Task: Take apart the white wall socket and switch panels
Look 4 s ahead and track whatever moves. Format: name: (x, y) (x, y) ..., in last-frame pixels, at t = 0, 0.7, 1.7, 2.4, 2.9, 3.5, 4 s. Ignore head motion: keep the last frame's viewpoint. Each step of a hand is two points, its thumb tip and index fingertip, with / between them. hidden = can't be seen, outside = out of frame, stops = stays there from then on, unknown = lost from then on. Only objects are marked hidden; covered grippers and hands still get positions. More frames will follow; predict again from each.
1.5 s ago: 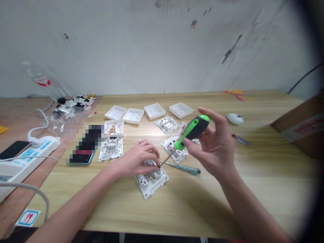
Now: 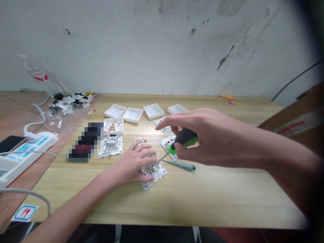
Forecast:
green and black screwdriver: (179, 142) (175, 134) (172, 132) (169, 129) (172, 130) (179, 125) (202, 123)
left hand: (155, 178)/(159, 161) (165, 156)/(160, 154) (165, 156)/(164, 155) (165, 157)/(165, 152) (165, 157)/(164, 156) (162, 158)/(159, 159) (135, 112)/(134, 114)
right hand: (174, 141)/(160, 132) (160, 130)/(156, 127) (156, 126)/(153, 127) (156, 125)/(153, 124) (159, 124)/(155, 125) (168, 112)/(166, 116) (202, 103)/(202, 105)

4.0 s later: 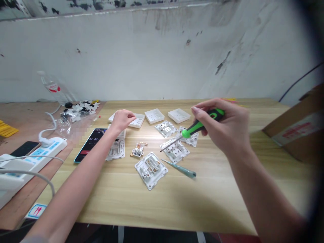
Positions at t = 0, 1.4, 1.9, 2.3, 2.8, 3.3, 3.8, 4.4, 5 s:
green and black screwdriver: (195, 128) (193, 137) (197, 137) (194, 140) (191, 139) (196, 136) (196, 136) (198, 135) (199, 134)
left hand: (136, 118)/(136, 120) (136, 150)/(136, 151) (151, 154)/(152, 153) (148, 153)/(151, 153) (148, 155)/(153, 159) (155, 153)/(152, 154) (142, 130)/(141, 131) (152, 146)/(149, 147) (158, 155)/(159, 155)
right hand: (193, 109)/(194, 111) (195, 122)/(194, 123) (198, 121)/(199, 122) (192, 124)/(192, 125) (193, 124)/(192, 125) (201, 121)/(200, 123) (200, 121)/(200, 123) (202, 120)/(201, 121) (205, 119)/(204, 120)

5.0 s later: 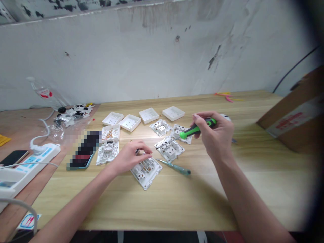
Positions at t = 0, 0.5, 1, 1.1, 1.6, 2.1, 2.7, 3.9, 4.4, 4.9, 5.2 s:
green and black screwdriver: (190, 131) (192, 131) (207, 116) (202, 111) (179, 110) (181, 107) (150, 112) (181, 148) (153, 144) (156, 143) (152, 141)
small socket module with brass contacts: (138, 151) (130, 146) (130, 146) (130, 146) (130, 146) (130, 146) (130, 146) (130, 146) (130, 146) (130, 146) hidden
left hand: (152, 155)/(153, 155) (156, 161)/(155, 162) (155, 164)/(154, 166) (155, 164)/(154, 166) (156, 165)/(154, 167) (154, 165)/(155, 167) (153, 166)/(153, 164) (150, 175)/(151, 166) (150, 174)/(150, 166) (150, 174)/(150, 166) (152, 168)/(155, 159)
right hand: (194, 116)/(194, 117) (196, 115)/(196, 116) (210, 107)/(217, 108) (202, 108)/(213, 105) (176, 110)/(180, 106) (177, 107)/(183, 103) (146, 111)/(151, 108) (178, 147)/(185, 136) (146, 140)/(150, 141) (151, 144)/(146, 144) (146, 141)/(130, 134)

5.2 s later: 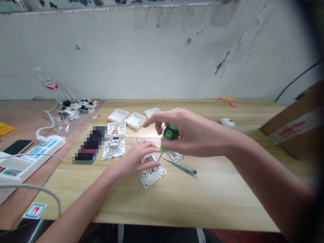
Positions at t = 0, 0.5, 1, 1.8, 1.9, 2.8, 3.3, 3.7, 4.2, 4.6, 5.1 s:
green and black screwdriver: (168, 138) (168, 134) (164, 132) (166, 133) (168, 133) (172, 133) (172, 133) (185, 127) (190, 115) (153, 116) (144, 110)
left hand: (161, 165)/(163, 157) (164, 158)/(162, 154) (165, 157)/(160, 155) (169, 159)/(163, 157) (169, 160)/(164, 155) (170, 163)/(164, 157) (166, 164)/(163, 158) (163, 160)/(159, 160) (140, 119)/(140, 117) (140, 114)/(140, 112) (137, 108)/(135, 112)
right hand: (162, 137)/(146, 129) (156, 126)/(151, 126) (153, 125)/(148, 125) (157, 126)/(150, 126) (158, 126)/(151, 126) (161, 127)/(154, 127) (162, 126)/(155, 128) (174, 114)/(170, 117) (171, 109)/(167, 102) (137, 116)/(140, 117) (136, 112)/(137, 113)

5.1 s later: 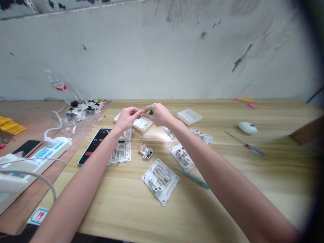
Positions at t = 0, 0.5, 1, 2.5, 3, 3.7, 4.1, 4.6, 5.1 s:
green and black screwdriver: (151, 113) (150, 118) (162, 129) (163, 150) (164, 152) (202, 137) (208, 137) (205, 139) (204, 139)
small socket module with brass contacts: (145, 151) (145, 151) (145, 151) (155, 150) (154, 151) (157, 156) stops
left hand: (144, 111)/(142, 115) (142, 116)/(139, 122) (138, 148)/(144, 145) (153, 148)/(149, 150) (150, 148)/(150, 149) (159, 165)/(162, 164) (162, 171)/(166, 172) (163, 173)/(166, 176) (164, 174)/(167, 173)
right hand: (143, 114)/(143, 115) (146, 117)/(147, 120) (156, 130)/(156, 131) (155, 155)/(158, 149) (155, 158)/(159, 152) (195, 125)/(194, 112) (208, 121)/(210, 117) (203, 125)/(205, 119) (203, 125)/(203, 118)

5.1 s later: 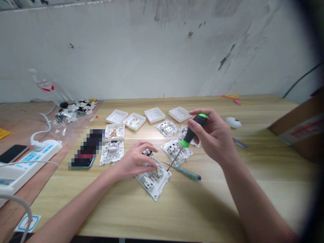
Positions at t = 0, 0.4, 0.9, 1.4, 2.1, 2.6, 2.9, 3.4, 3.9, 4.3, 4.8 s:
green and black screwdriver: (190, 134) (190, 135) (185, 137) (182, 138) (184, 138) (183, 139) (187, 143) (188, 150) (188, 156) (187, 150) (174, 155)
white wall socket panel: (154, 178) (153, 179) (154, 180) (153, 180) (153, 180) (154, 180) (154, 180) (154, 180) (154, 179) (154, 179) (150, 188)
left hand: (156, 170)/(159, 169) (154, 170)/(157, 170) (155, 170)/(158, 169) (150, 166)/(157, 167) (155, 170)/(157, 169) (155, 171)/(157, 169) (154, 170)/(156, 170) (156, 171)/(156, 171) (156, 171)/(156, 171) (155, 171)/(157, 170) (156, 178)/(162, 176)
right hand: (189, 121)/(190, 115) (188, 122)/(189, 115) (184, 125)/(187, 116) (181, 128)/(184, 119) (184, 126)/(186, 118) (181, 128)/(184, 118) (186, 137)/(188, 131) (185, 152)/(186, 147) (188, 159)/(175, 148) (182, 145)/(171, 133) (169, 155)/(151, 144)

